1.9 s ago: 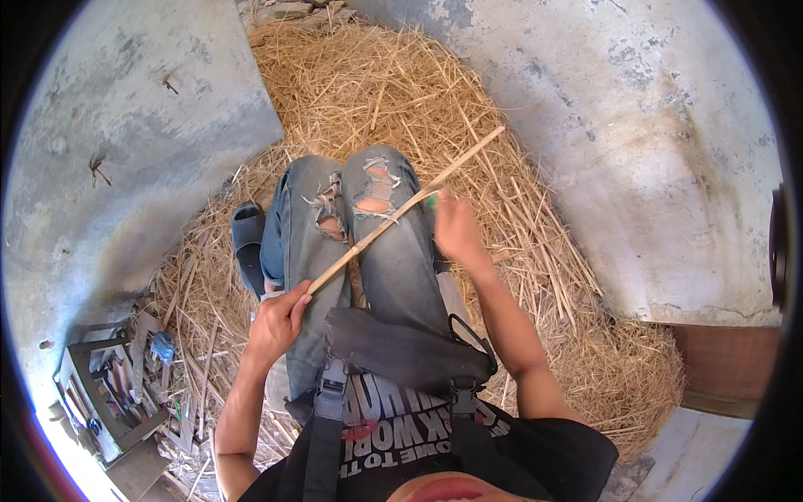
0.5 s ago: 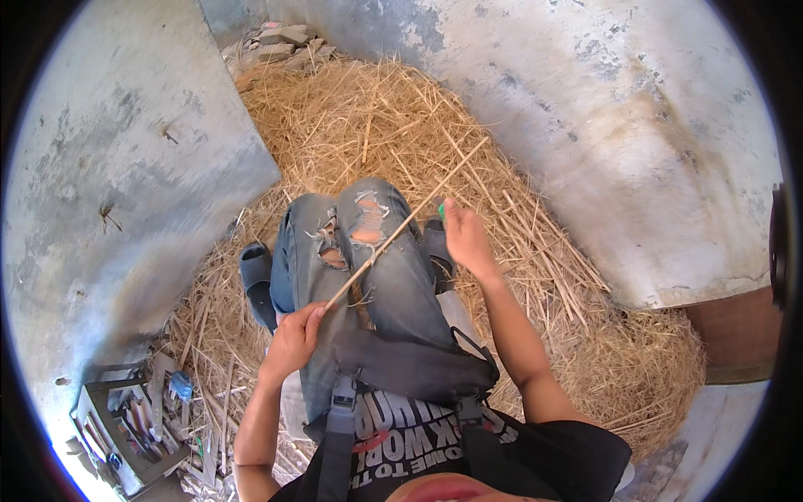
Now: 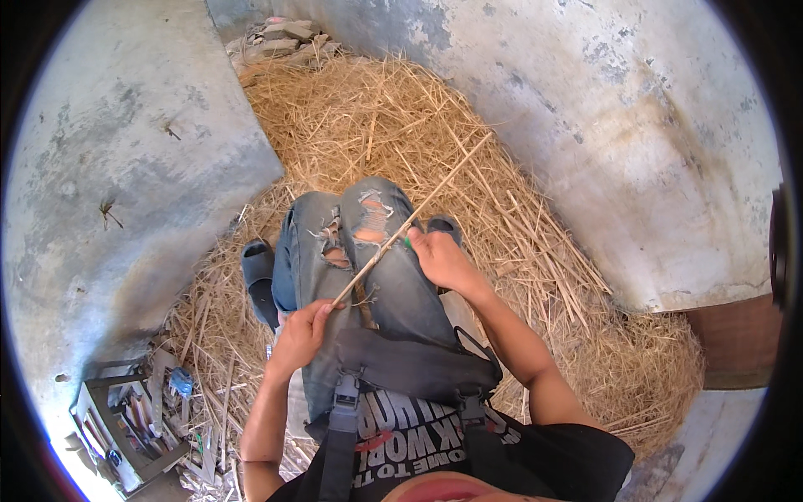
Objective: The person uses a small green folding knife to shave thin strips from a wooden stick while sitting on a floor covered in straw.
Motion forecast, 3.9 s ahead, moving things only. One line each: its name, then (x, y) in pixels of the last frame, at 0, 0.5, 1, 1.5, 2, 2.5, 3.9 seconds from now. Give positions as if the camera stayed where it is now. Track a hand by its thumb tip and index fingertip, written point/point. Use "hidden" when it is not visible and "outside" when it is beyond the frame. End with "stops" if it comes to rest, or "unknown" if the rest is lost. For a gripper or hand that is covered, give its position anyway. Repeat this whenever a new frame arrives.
thin wooden stick: (403, 230) (416, 219) (417, 218) (417, 217) (413, 217) (408, 224) (385, 245)
small green folding knife: (410, 242) (418, 246) (453, 239) (436, 235) (424, 289) (422, 237) (471, 175)
left hand: (329, 303)/(340, 302) (345, 290)/(354, 291) (345, 298)/(345, 293) (347, 298)/(345, 289) (349, 292)/(353, 290) (349, 287)/(359, 291) (327, 321)/(328, 313)
right hand: (410, 229)/(427, 260) (417, 227)/(434, 260) (432, 231)/(432, 246) (401, 239)/(416, 247) (397, 289)/(408, 292) (414, 241)/(435, 247) (448, 184)/(465, 195)

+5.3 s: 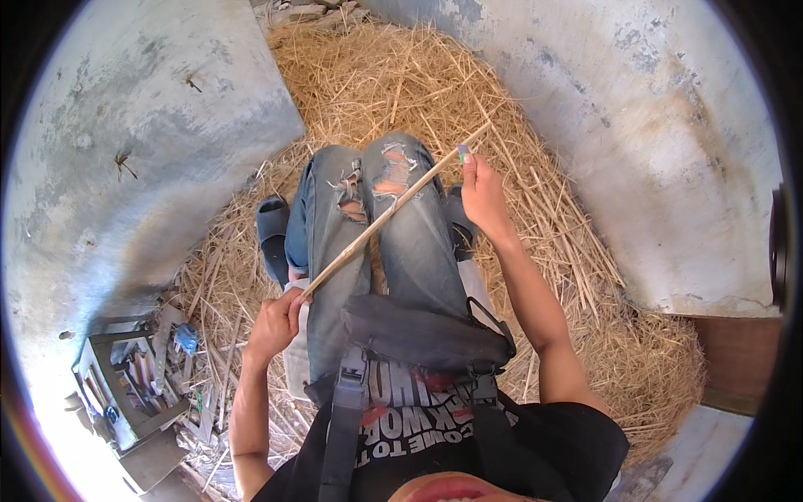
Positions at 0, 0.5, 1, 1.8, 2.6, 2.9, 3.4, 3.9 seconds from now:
thin wooden stick: (386, 216) (419, 177) (422, 176) (431, 160) stops
small green folding knife: (465, 158) (423, 189) (447, 174) (424, 196) (432, 195) (428, 183) (428, 179) (434, 173)
left hand: (301, 295)/(307, 299) (345, 259)/(347, 268) (342, 255)/(346, 264) (362, 237)/(367, 249) (365, 236)/(368, 244) stops
right hand: (467, 156)/(467, 171) (423, 188)/(428, 205) (452, 167)/(447, 182) (424, 182)/(431, 206) (428, 177)/(434, 205) (428, 178)/(433, 192) (432, 174)/(439, 189) (436, 170)/(441, 189)

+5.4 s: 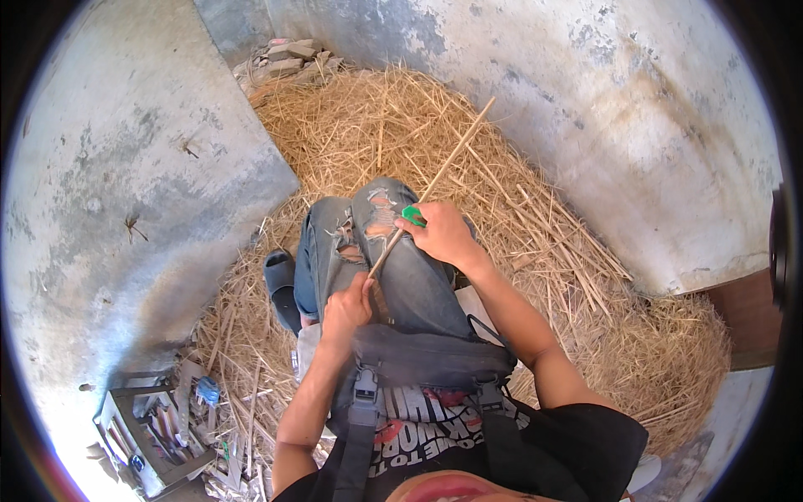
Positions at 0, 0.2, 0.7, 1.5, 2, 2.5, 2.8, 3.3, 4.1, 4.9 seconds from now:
thin wooden stick: (425, 195) (420, 190) (411, 182) (408, 120) (410, 217) (392, 251) (392, 249) (400, 239) (416, 212) (420, 211)
small green folding knife: (413, 216) (390, 277) (489, 224) (459, 220) (455, 211) (455, 206) (451, 200) (430, 222) (449, 205) (417, 234)
left hand: (367, 280)/(366, 280) (367, 276)/(369, 279) (345, 284)/(365, 301) (341, 268)/(365, 281) (339, 316)/(340, 340) (324, 333)/(318, 345) (323, 330)/(316, 339) (340, 318)/(333, 328) (365, 291)/(354, 300) (369, 291)/(354, 300)
right hand: (398, 224)/(415, 225) (384, 283)/(394, 277) (462, 216)/(470, 228) (429, 215)/(427, 224) (453, 197)/(439, 209) (457, 206)/(459, 213) (451, 203)/(454, 210) (427, 224)/(432, 231) (443, 209)/(447, 219) (413, 240)/(423, 250)

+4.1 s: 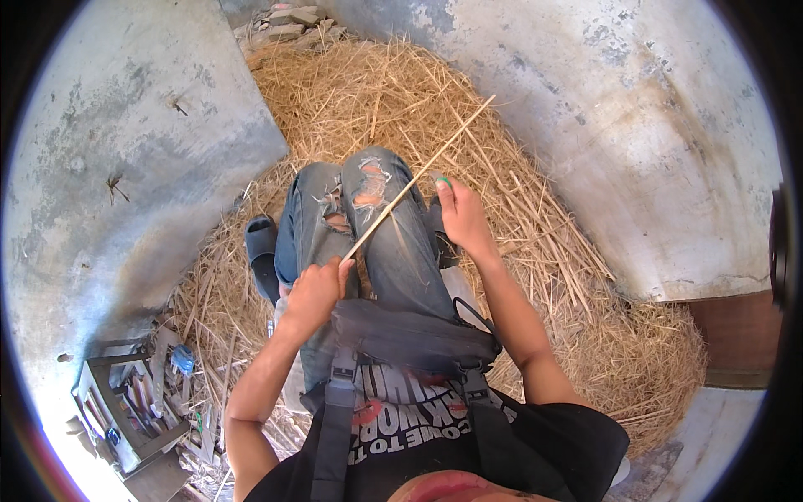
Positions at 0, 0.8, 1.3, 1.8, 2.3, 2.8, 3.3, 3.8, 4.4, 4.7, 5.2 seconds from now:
thin wooden stick: (409, 186) (413, 185) (413, 182) (414, 181) (407, 187) (401, 198) (388, 215) (373, 228) (373, 230) (372, 232) (362, 238)
small green folding knife: (443, 182) (407, 208) (420, 198) (414, 226) (434, 198) (404, 214) (457, 169) (473, 154) (437, 194) (477, 164) (530, 158)
left hand: (349, 263)/(336, 271) (353, 263)/(336, 271) (355, 261)/(336, 269) (355, 261)/(337, 268) (346, 266)/(334, 279) (336, 277)/(321, 284) (318, 293)/(303, 299) (295, 308)/(281, 313) (301, 308)/(284, 314) (304, 303)/(289, 307) (290, 310)/(277, 317)
right hand: (437, 185)/(439, 196) (403, 213)/(412, 225) (395, 205)/(409, 210) (389, 249)/(403, 249) (430, 203)/(433, 211) (406, 212)/(422, 213) (436, 175)/(446, 186) (457, 164)/(466, 174) (434, 197)/(445, 201) (457, 171)/(463, 180) (521, 152)/(517, 162)

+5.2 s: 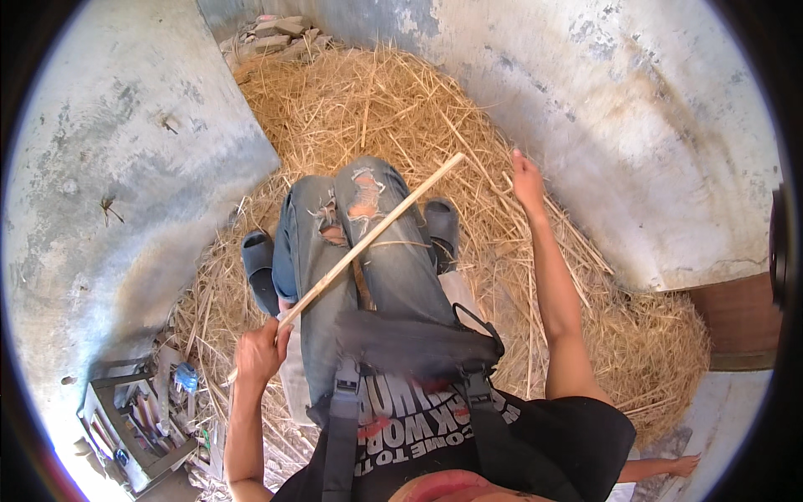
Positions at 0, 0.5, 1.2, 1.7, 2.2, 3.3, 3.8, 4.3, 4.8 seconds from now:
thin wooden stick: (355, 251) (371, 228) (379, 231) (382, 217) (407, 204) (409, 200) (410, 191) (413, 182) (412, 181)
small green folding knife: (517, 158) (477, 195) (448, 186) (447, 176) (404, 224) (415, 215) (405, 219) (396, 225) (395, 221)
left hand: (289, 327)/(277, 335) (300, 311)/(297, 329) (316, 307)/(309, 306) (311, 310)/(308, 295) (347, 284)/(341, 266) (342, 289)/(339, 268) (350, 277)/(346, 257) (354, 272)/(350, 252) (355, 269)/(351, 251)
right hand: (508, 153)/(504, 164) (462, 185)/(457, 191) (429, 176)/(430, 191) (438, 173)/(433, 192) (398, 223)/(416, 229) (420, 208)/(422, 221) (410, 215)/(415, 229) (404, 216)/(405, 226) (402, 211)/(403, 221)

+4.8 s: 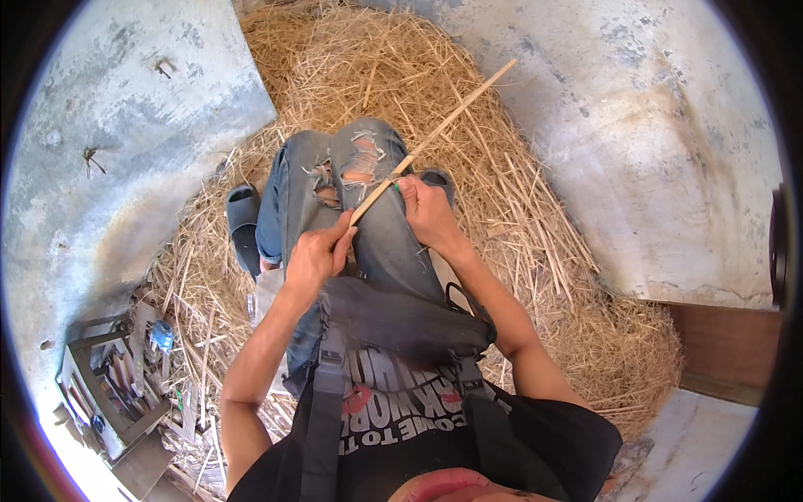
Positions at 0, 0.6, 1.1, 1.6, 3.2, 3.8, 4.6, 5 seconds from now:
thin wooden stick: (422, 147) (421, 148) (422, 148) (428, 115) (423, 143) (427, 128) (404, 114) (281, 66)
small green folding knife: (398, 187) (403, 186) (400, 183) (443, 169) (402, 172) (417, 181) (393, 215) (418, 204)
left hand: (349, 233)/(346, 214) (348, 235)/(346, 214) (354, 230)/(349, 215) (356, 211)/(355, 199) (362, 224)/(354, 216) (360, 214)/(360, 224) (356, 192)/(367, 197) (371, 174)/(376, 168)
right hand: (407, 178)/(406, 188) (412, 177)/(410, 186) (401, 183)/(406, 194) (424, 171)/(415, 184) (404, 174)/(409, 192) (418, 174)/(417, 198) (392, 209)/(396, 219) (387, 216)/(396, 203)

